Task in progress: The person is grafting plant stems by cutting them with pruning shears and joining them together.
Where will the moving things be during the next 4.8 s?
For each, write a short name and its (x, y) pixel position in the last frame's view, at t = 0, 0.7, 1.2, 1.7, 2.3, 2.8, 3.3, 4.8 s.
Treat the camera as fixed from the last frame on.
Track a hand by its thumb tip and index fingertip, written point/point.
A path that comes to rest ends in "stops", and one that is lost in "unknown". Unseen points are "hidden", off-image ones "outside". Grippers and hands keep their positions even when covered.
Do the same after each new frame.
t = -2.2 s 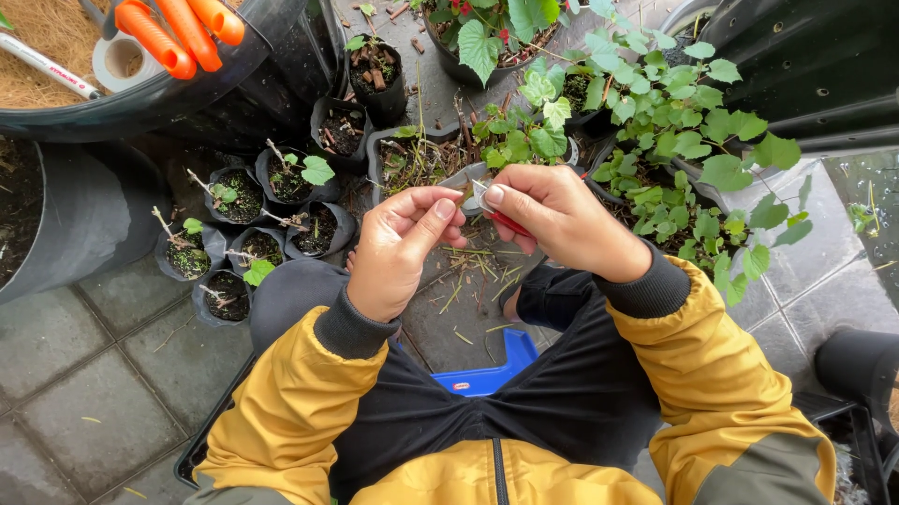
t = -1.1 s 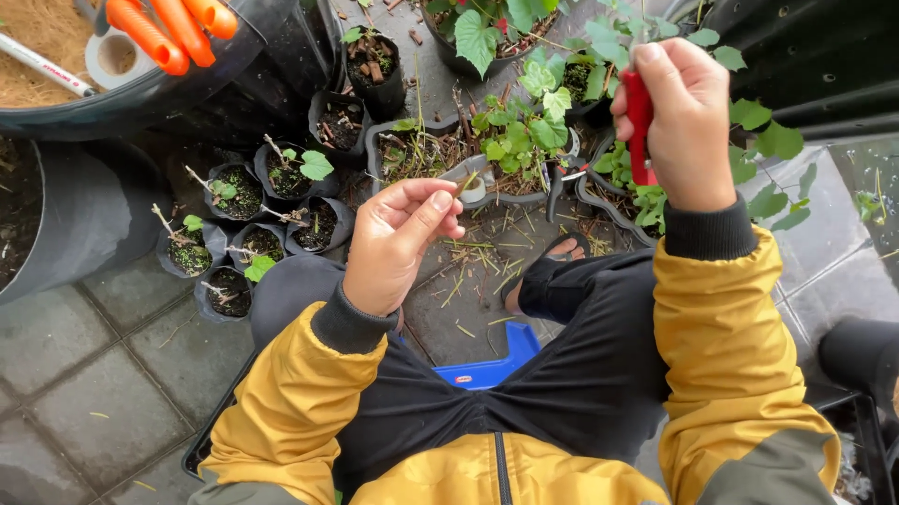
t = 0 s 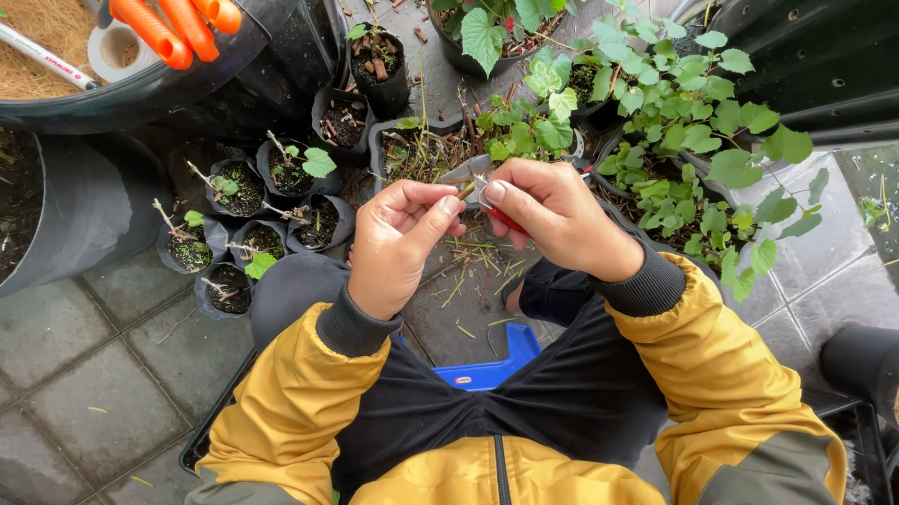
red utility knife: (503, 217) (543, 193) (510, 220) (508, 221) (546, 197) (565, 158) (551, 164) (521, 158)
short green stem cutting: (465, 191) (468, 189) (465, 195) (466, 206) (475, 195) (474, 186) (463, 174) (469, 160)
left hand: (456, 203)/(456, 192) (452, 203)/(455, 194) (449, 200)/(465, 192) (452, 206)/(471, 198) (457, 202)/(468, 190) (461, 199)/(465, 186) (457, 192)/(455, 176) (463, 173)/(460, 163)
right hand: (486, 186)/(484, 222) (523, 145)/(513, 174) (496, 191)/(491, 218) (490, 193)/(493, 229) (511, 150)/(505, 168) (521, 139)/(529, 127) (547, 141)/(564, 118) (509, 167)/(506, 142)

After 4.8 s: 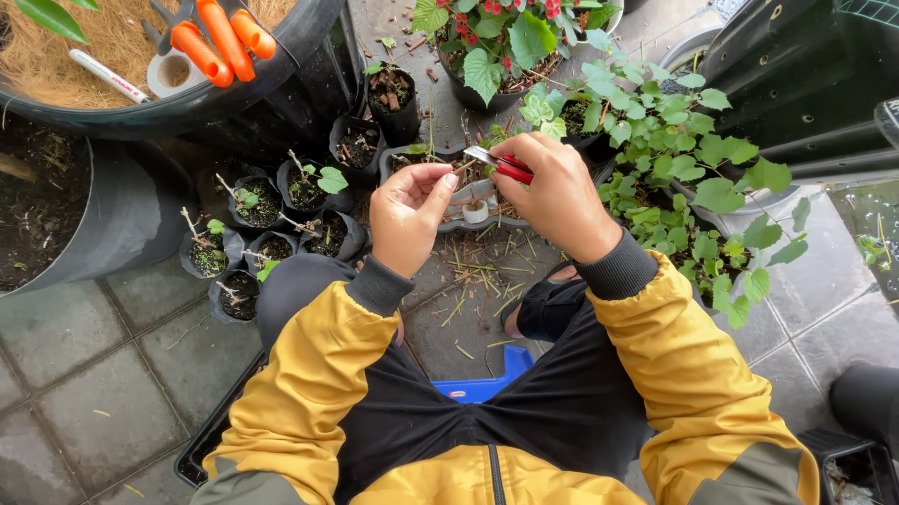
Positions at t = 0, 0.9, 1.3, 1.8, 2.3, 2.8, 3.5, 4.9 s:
red utility knife: (507, 168) (518, 151) (518, 154) (521, 152) (516, 162) (506, 174) (477, 191) (473, 196)
short green stem cutting: (461, 168) (442, 156) (444, 156) (445, 158) (464, 163) (468, 167) (471, 174) (468, 180)
left hand: (455, 179)/(453, 171) (441, 172)/(433, 171) (444, 174)/(437, 169) (449, 179)/(451, 161) (468, 187)/(464, 174) (462, 187)/(466, 175) (457, 189)/(465, 179) (454, 192)/(462, 183)
right hand: (496, 176)/(494, 154) (505, 152)/(507, 137) (503, 155)/(505, 143) (508, 151)/(502, 142) (488, 163)/(488, 147) (475, 180)/(480, 166) (475, 185)/(478, 210) (469, 186)/(483, 220)

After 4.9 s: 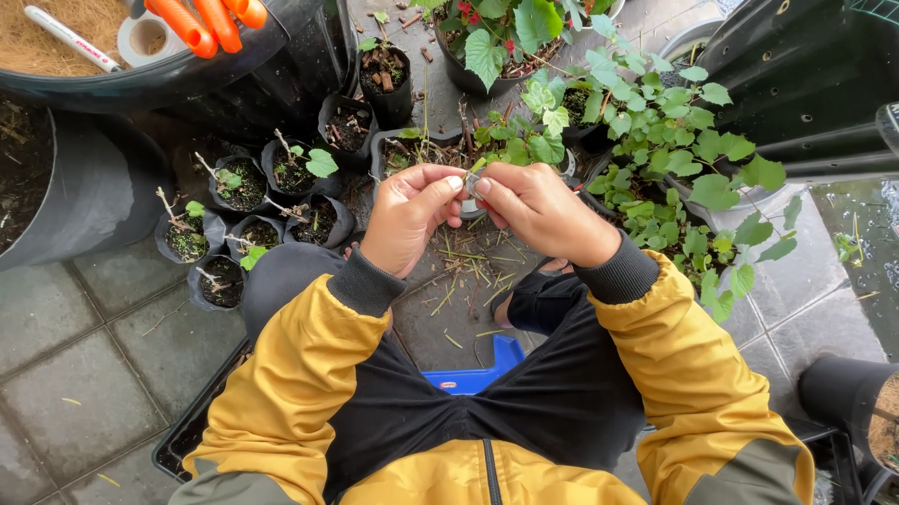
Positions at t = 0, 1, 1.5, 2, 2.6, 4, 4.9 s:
red utility knife: (480, 188) (511, 156) (481, 190) (481, 190) (502, 159) (480, 191) (477, 189)
right hand: (478, 178)/(490, 214) (514, 144)/(516, 186) (484, 180)/(484, 205) (482, 179)/(485, 206) (508, 148)/(499, 173) (481, 178)/(479, 202) (480, 183)/(474, 203)

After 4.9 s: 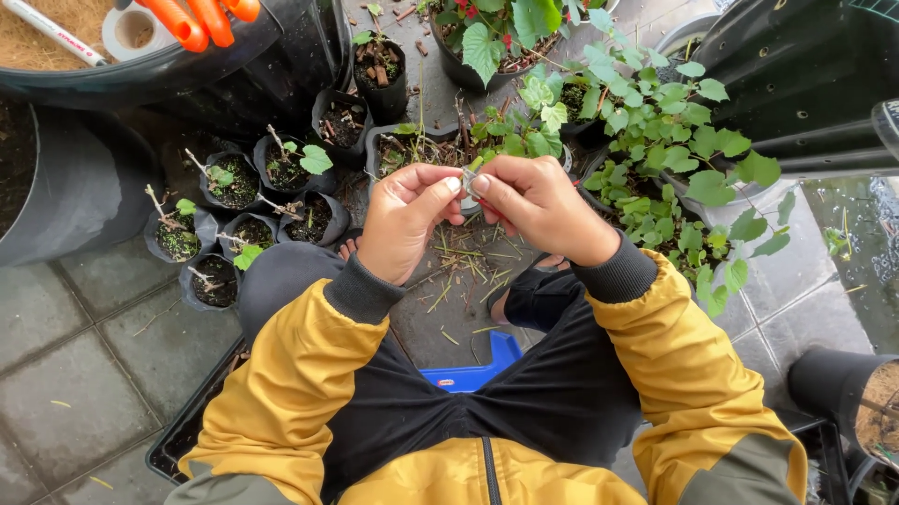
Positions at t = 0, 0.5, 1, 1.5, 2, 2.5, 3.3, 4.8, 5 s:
red utility knife: (478, 188) (478, 189) (480, 190) (491, 196) (610, 143) (537, 167) (476, 189) (619, 134) (613, 136)
left hand: (457, 183)/(462, 172) (456, 185)/(462, 174) (457, 184)/(462, 173) (457, 184)/(464, 172) (446, 186)/(451, 179) (455, 180)/(456, 170) (455, 180)/(460, 174) (450, 186)/(446, 181) (449, 185)/(443, 180)
right hand: (481, 181)/(474, 202) (483, 181)/(477, 205) (482, 177)/(481, 203) (488, 173)/(482, 195) (611, 71)/(594, 100) (539, 129)/(522, 152) (476, 176)/(481, 211) (621, 71)/(605, 97) (608, 75)/(598, 103)

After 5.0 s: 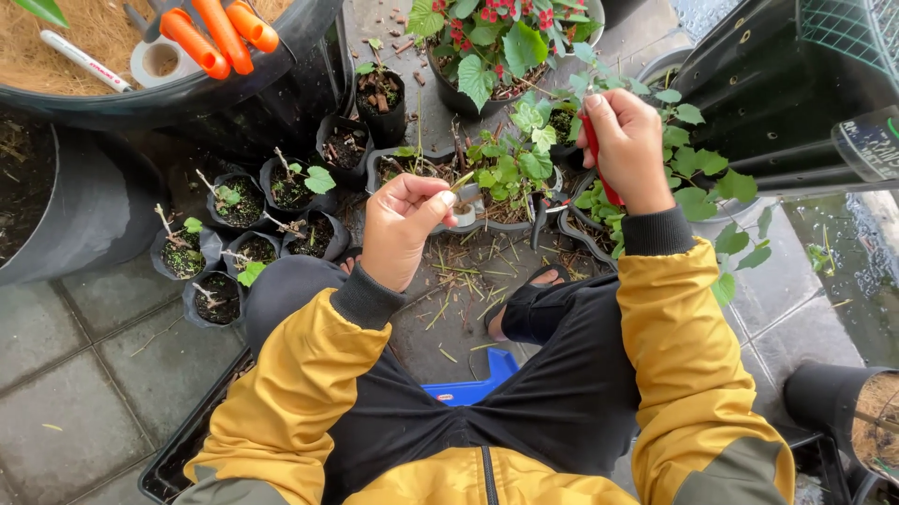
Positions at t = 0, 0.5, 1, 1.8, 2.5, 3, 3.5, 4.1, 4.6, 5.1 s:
red utility knife: (596, 149) (583, 167) (530, 158) (479, 199) (454, 212) (407, 211) (369, 210) stops
short green stem cutting: (461, 181) (447, 167) (421, 155) (440, 169) hidden hidden (405, 112) (401, 112) (411, 111) (407, 101)
left hand: (450, 197)/(444, 193) (439, 181)/(436, 176) (417, 177)/(441, 173) (458, 175)/(459, 185) (403, 134)/(404, 151) (430, 123)/(435, 128) (423, 130)/(428, 127) (419, 134)/(424, 127) (412, 137)/(429, 129) (400, 123)/(412, 125)
right hand: (591, 99)/(583, 123) (563, 123)/(573, 124) (523, 174)/(529, 146) (472, 223)/(478, 183) (477, 227)/(468, 210) (413, 237)/(418, 237) (421, 227)/(425, 221) (421, 218)/(424, 204) (429, 206)/(432, 188) (447, 166)/(455, 168)

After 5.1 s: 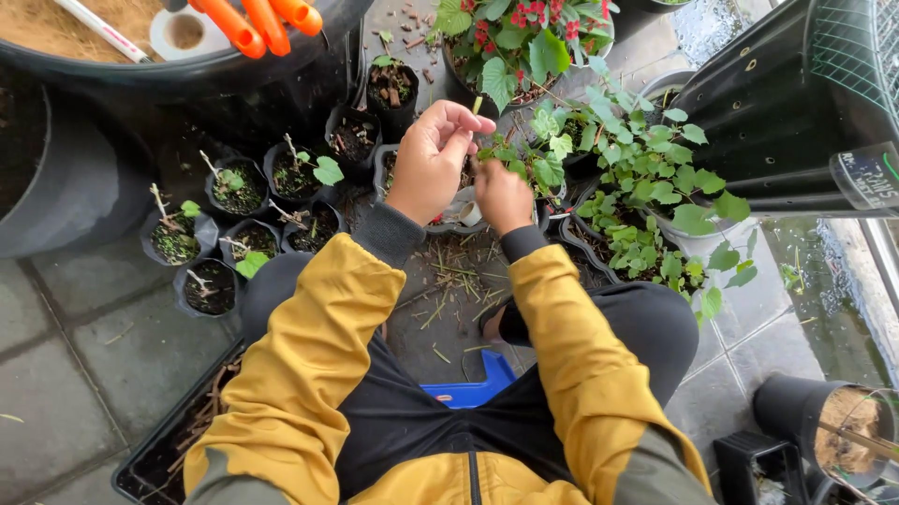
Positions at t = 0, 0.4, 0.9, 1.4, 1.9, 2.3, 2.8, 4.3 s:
short green stem cutting: (476, 107) (487, 116) (500, 127) (525, 158) (520, 176) (526, 175) (566, 156) (552, 175)
brown rootstock stem: hidden (542, 133) (511, 156) (509, 182) (519, 198) (525, 190) (521, 182) (508, 200)
left hand: (463, 128)/(478, 132) (488, 150)/(509, 131) (523, 156)/(523, 142) (534, 181)/(530, 174) (538, 210)/(537, 205) (535, 199)/(535, 197) (525, 179)/(540, 167) (523, 199)/(530, 185)
right hand: (477, 173)/(483, 176) (568, 107)/(568, 99) (528, 144)/(518, 146) (550, 147)/(533, 131) (526, 179)/(526, 178) (532, 183)/(538, 180) (573, 163)/(578, 105) (550, 183)/(584, 156)

